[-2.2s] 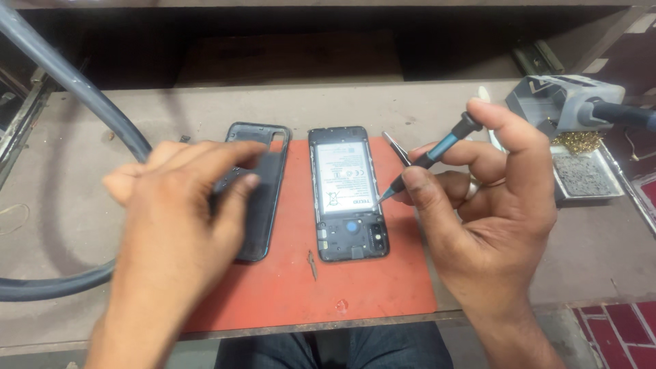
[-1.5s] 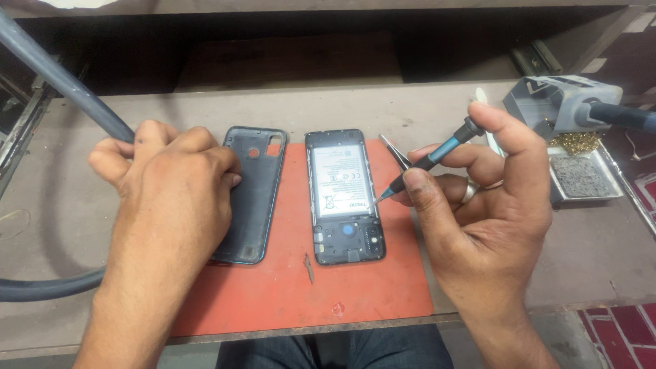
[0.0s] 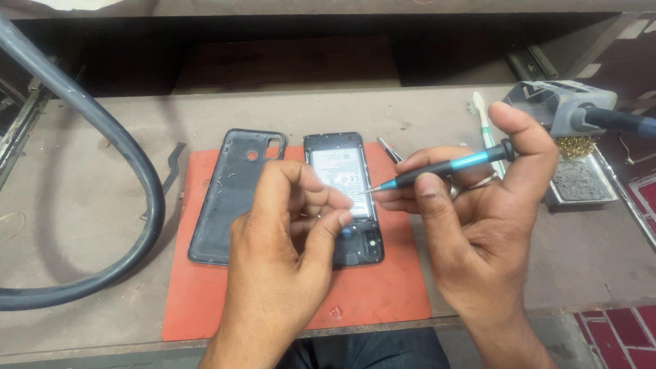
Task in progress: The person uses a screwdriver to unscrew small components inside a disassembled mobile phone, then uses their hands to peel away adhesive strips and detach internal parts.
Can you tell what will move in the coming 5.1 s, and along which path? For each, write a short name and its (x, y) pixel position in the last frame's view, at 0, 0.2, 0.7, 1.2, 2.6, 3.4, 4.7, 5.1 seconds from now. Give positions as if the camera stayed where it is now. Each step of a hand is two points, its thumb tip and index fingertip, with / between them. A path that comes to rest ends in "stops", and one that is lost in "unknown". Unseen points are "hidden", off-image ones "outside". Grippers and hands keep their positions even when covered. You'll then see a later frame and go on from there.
black and blue precision screwdriver: (441, 169) (440, 172) (442, 175) (441, 174) (452, 170) (455, 168) (441, 168) (441, 168)
left hand: (341, 209)/(318, 187) (331, 204)/(303, 180) (344, 210)/(308, 176) (346, 208)/(308, 177) (363, 205)/(329, 163) (365, 197)/(330, 160) (361, 188)/(357, 160) (366, 190)/(354, 161)
right hand: (424, 174)/(492, 108) (419, 183)/(491, 120) (412, 191)/(498, 117) (413, 188)/(499, 113) (418, 182)/(508, 113) (428, 178)/(517, 108) (425, 176)/(486, 114) (423, 173)/(493, 116)

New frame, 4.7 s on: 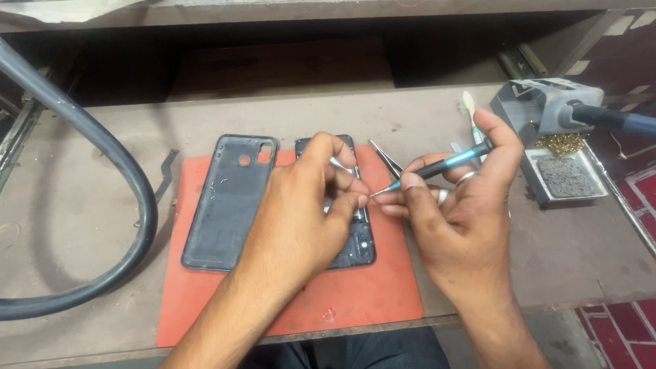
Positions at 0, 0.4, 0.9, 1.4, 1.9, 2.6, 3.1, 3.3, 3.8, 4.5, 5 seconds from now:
black and blue precision screwdriver: (433, 169) (433, 170) (432, 169) (431, 168) (429, 169) (422, 173) (420, 172) stops
left hand: (354, 191)/(349, 163) (359, 193)/(346, 164) (356, 193)/(345, 163) (356, 191)/(347, 166) (347, 196)/(347, 167) (332, 205)/(351, 167) (331, 208)/(353, 169) (329, 206)/(351, 167) (327, 206)/(348, 168) (323, 210)/(344, 167) (322, 211)/(343, 167)
right hand: (416, 178)/(475, 115) (415, 175)/(482, 118) (418, 175)/(484, 117) (414, 175)/(476, 113) (414, 178)/(472, 114) (404, 182)/(463, 111) (402, 182)/(461, 111) (402, 182)/(460, 112) (404, 182)/(457, 113) (405, 182)/(450, 114) (402, 183)/(447, 113)

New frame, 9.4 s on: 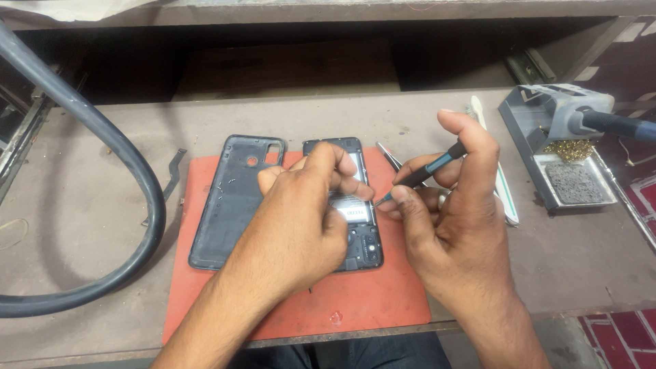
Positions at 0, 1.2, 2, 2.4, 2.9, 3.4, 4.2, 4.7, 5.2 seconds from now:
black and blue precision screwdriver: (421, 174) (404, 170) (393, 172) (393, 175) (394, 179) stops
left hand: (324, 216)/(347, 173) (329, 219)/(349, 179) (328, 221)/(350, 192) (329, 217)/(349, 186) (330, 216)/(342, 173) (333, 216)/(342, 176) (334, 209)/(343, 167) (332, 211)/(341, 171) (332, 213)/(341, 176)
right hand: (406, 185)/(448, 114) (390, 192)/(420, 117) (400, 173)/(408, 117) (402, 172)/(404, 123) (399, 166)/(409, 120) (419, 164)/(418, 126) (411, 163)/(415, 129) (407, 158)/(412, 124) (406, 163)/(420, 124)

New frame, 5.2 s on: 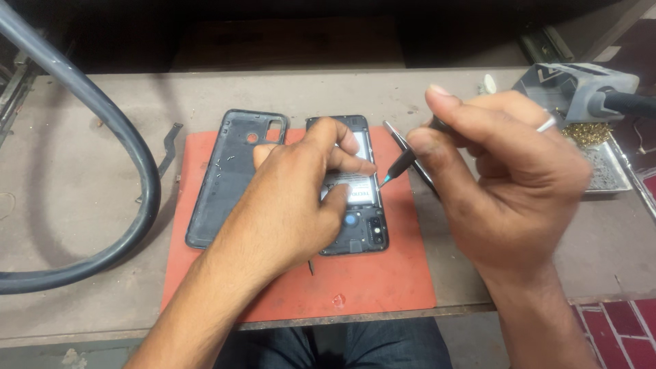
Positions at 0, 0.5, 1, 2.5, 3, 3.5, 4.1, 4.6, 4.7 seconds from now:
black and blue precision screwdriver: (410, 155) (407, 158) (410, 158) (434, 139) (432, 140) (435, 139) stops
left hand: (336, 192)/(347, 153) (338, 193)/(349, 152) (339, 194)/(350, 153) (226, 153)/(223, 152) (221, 148)/(211, 159) (224, 142)/(206, 144) (317, 203)/(305, 207) (364, 211)/(377, 195) (365, 199)/(379, 179)
right hand: (419, 138)/(437, 96) (422, 141)/(436, 102) (425, 141)/(439, 111) (421, 156)/(489, 82) (420, 159)/(488, 75) (424, 160)/(497, 79) (423, 156)/(498, 72) stops

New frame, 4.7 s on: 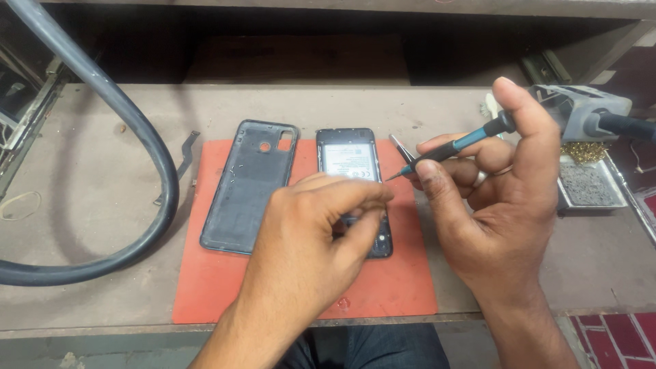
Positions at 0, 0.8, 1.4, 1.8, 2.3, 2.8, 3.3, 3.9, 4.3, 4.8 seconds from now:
black and blue precision screwdriver: (447, 151) (450, 151) (453, 150) (457, 147) (457, 155) (461, 158) (461, 159) (445, 160) (413, 171) (390, 186)
left hand: (376, 207)/(390, 188) (379, 192)/(347, 207) (378, 206)/(364, 205) (368, 197)/(368, 194) (376, 202)/(377, 197) (377, 202)/(382, 198) (379, 202)/(384, 198) (375, 205)/(381, 202) (307, 233)/(357, 221) (308, 251)/(351, 238)
right hand: (432, 164)/(503, 88) (435, 165)/(506, 95) (436, 162)/(504, 97) (433, 162)/(519, 86) (423, 177)/(528, 91) (426, 175)/(520, 97) (425, 178)/(520, 101) (408, 186)/(501, 106) (379, 203)/(447, 116) (364, 220)/(410, 120)

